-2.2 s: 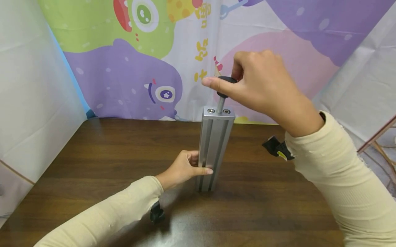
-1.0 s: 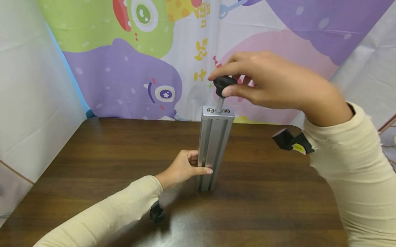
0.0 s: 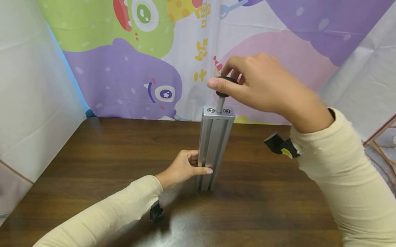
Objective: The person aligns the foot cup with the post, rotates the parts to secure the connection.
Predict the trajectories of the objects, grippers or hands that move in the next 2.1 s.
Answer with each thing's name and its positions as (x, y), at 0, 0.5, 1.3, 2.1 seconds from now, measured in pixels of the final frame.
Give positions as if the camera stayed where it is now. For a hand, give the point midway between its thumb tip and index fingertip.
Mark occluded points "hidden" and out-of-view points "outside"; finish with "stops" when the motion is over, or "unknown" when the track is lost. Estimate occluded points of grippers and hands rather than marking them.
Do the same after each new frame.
right hand: (213, 85) (220, 87) (221, 90) unknown

